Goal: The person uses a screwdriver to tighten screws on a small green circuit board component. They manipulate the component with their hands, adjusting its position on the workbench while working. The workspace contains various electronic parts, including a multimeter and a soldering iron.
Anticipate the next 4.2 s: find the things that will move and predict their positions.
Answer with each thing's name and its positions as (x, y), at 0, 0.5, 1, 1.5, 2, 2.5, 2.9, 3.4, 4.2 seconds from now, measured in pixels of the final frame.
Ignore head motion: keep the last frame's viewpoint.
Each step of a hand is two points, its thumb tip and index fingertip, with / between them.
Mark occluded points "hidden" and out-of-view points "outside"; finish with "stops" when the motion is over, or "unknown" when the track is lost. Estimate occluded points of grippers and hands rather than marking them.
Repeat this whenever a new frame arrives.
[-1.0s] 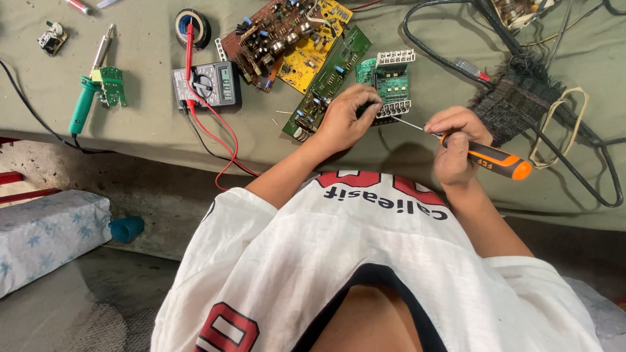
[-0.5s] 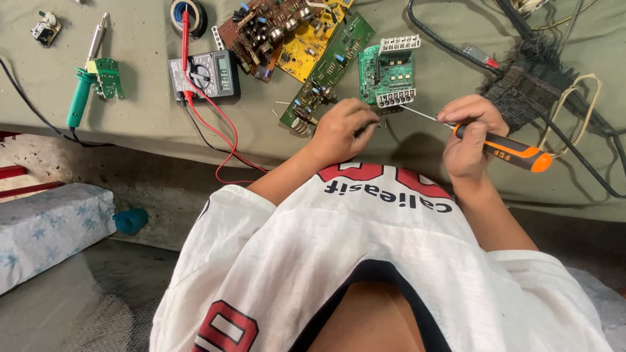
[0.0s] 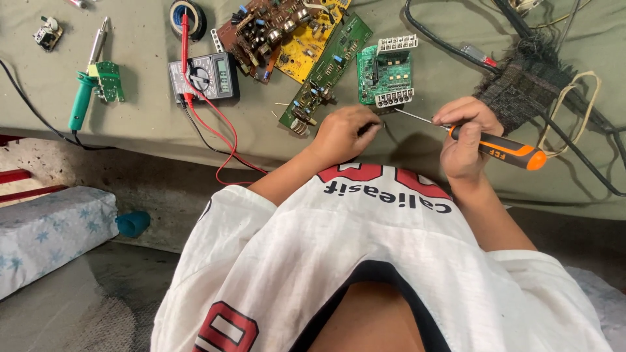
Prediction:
orange and black screwdriver: (479, 142) (484, 144) (462, 142) (465, 143) (465, 144) (461, 147) (456, 146) (460, 147) (463, 147)
left hand: (378, 126)/(380, 120) (382, 99)/(380, 68) (380, 97)/(391, 69) (380, 99)/(391, 66) (379, 100)/(395, 77) (379, 99)/(396, 82) (379, 100)/(395, 82) (381, 99)/(396, 84) (386, 106)/(385, 77)
right hand: (473, 124)/(445, 125) (482, 126)/(448, 126) (445, 131)/(425, 124) (452, 130)/(429, 125) (450, 131)/(428, 127) (445, 132)/(426, 127) (439, 132)/(423, 128) (443, 132)/(426, 128) (446, 132)/(428, 128)

